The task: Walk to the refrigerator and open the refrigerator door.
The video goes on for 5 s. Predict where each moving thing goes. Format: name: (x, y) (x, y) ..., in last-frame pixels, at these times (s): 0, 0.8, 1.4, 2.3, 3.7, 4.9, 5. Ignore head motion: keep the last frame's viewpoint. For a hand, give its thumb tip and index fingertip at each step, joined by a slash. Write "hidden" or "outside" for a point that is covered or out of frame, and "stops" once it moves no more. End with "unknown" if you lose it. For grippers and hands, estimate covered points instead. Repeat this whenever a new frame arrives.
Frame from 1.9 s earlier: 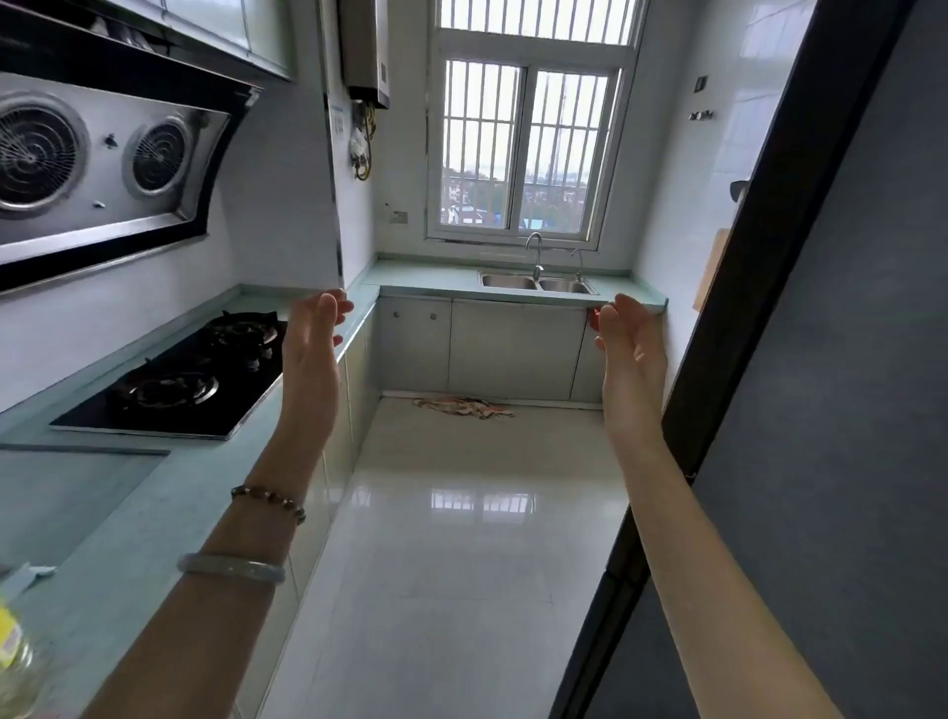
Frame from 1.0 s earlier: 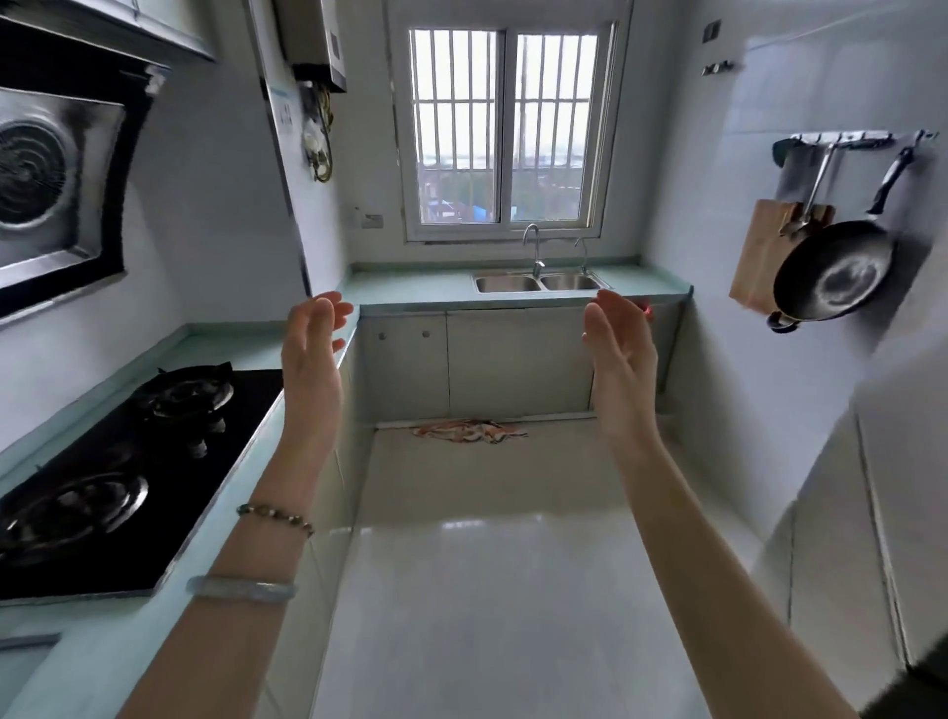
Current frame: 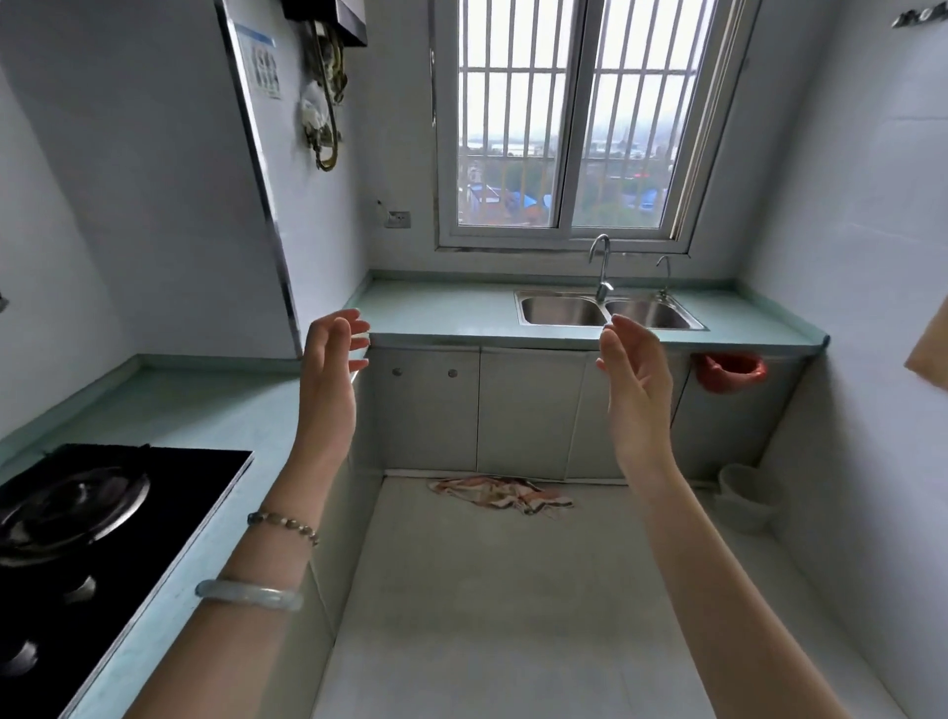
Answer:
left hand: (336, 318)/(358, 312) (432, 223)/(442, 225) (564, 207)/(575, 208) (868, 261)/(888, 268) outside outside outside
right hand: (604, 332)/(609, 316) (573, 235)/(577, 228) (674, 225)/(681, 223) (922, 339)/outside unknown

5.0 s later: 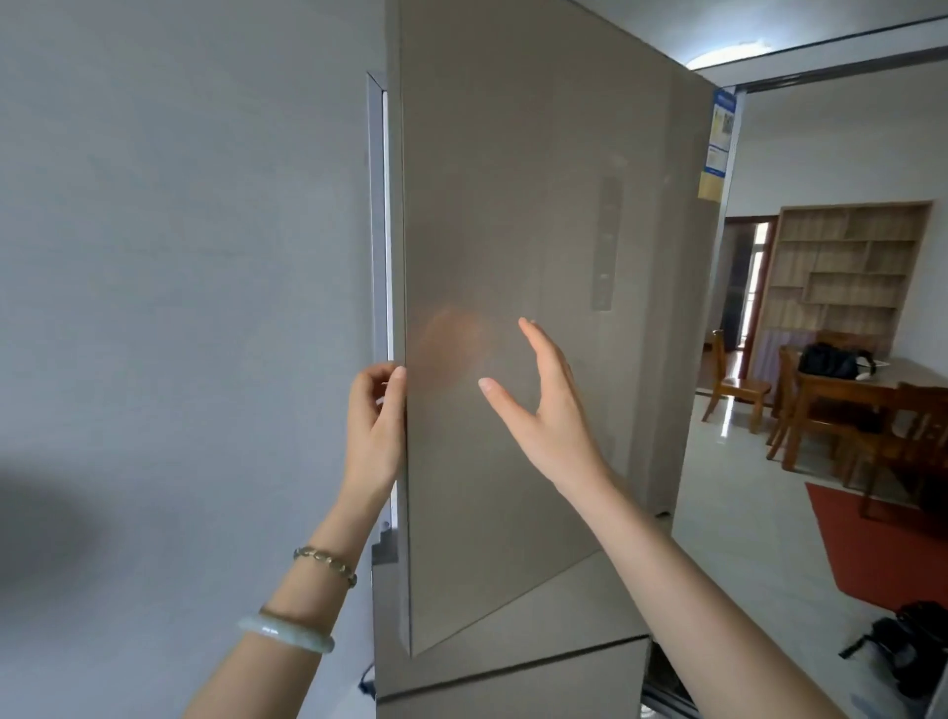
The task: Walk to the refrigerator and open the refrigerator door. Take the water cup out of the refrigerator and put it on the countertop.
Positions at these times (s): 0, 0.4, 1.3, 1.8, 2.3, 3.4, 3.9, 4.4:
beige upper refrigerator door: (551, 319) (630, 348) (917, 398) (945, 384) (947, 387) (882, 367) stops
clear glass water cup: hidden hidden hidden (887, 603) (887, 603) (740, 512) (753, 515) (754, 468)
left hand: (398, 370)/(408, 374) (502, 434)/(525, 410) outside (859, 606)/(782, 525) (858, 657)/(808, 590) (674, 493)/(677, 465) (702, 496)/(712, 484) (730, 467)/(757, 509)
right hand: (485, 380)/(521, 318) (563, 458)/(596, 369) outside outside outside (699, 503)/(776, 513) (716, 495)/(787, 507) (738, 460)/(786, 447)

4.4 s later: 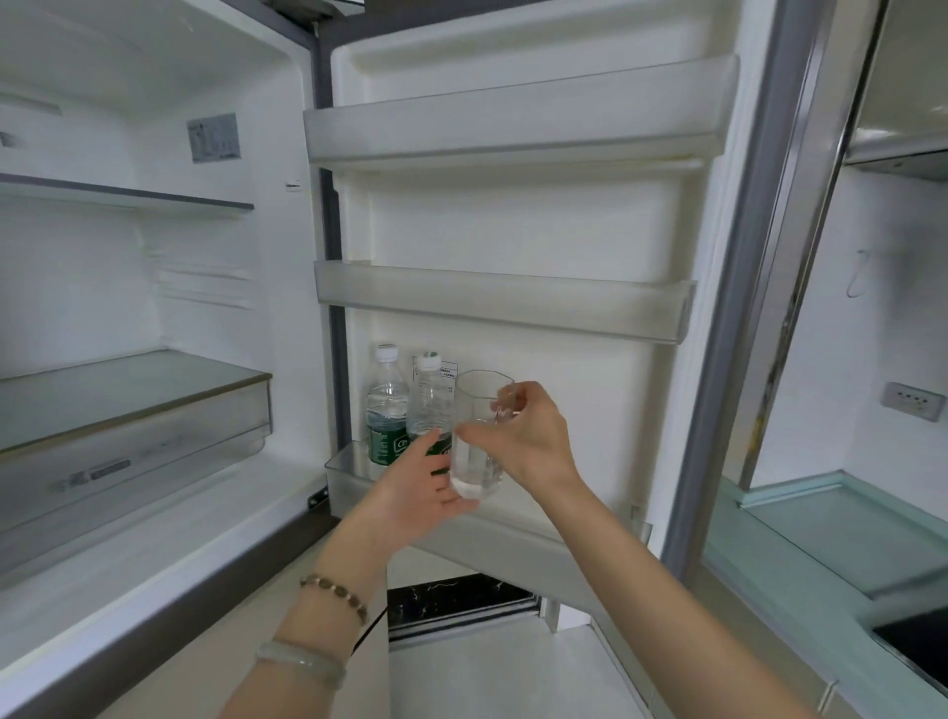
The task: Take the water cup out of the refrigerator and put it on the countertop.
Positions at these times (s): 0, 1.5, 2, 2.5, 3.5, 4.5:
clear glass water cup: (481, 431) (756, 526) (768, 524) (906, 506) outside (868, 495)
left hand: (448, 432)/(472, 460) (819, 554)/(686, 520) (834, 547)/(695, 520) (862, 495)/(863, 504) outside (854, 490)/(854, 501)
right hand: (463, 426)/(495, 400) (761, 416)/(769, 378) (764, 412)/(760, 380) (946, 490)/(881, 438) outside (853, 484)/(874, 475)

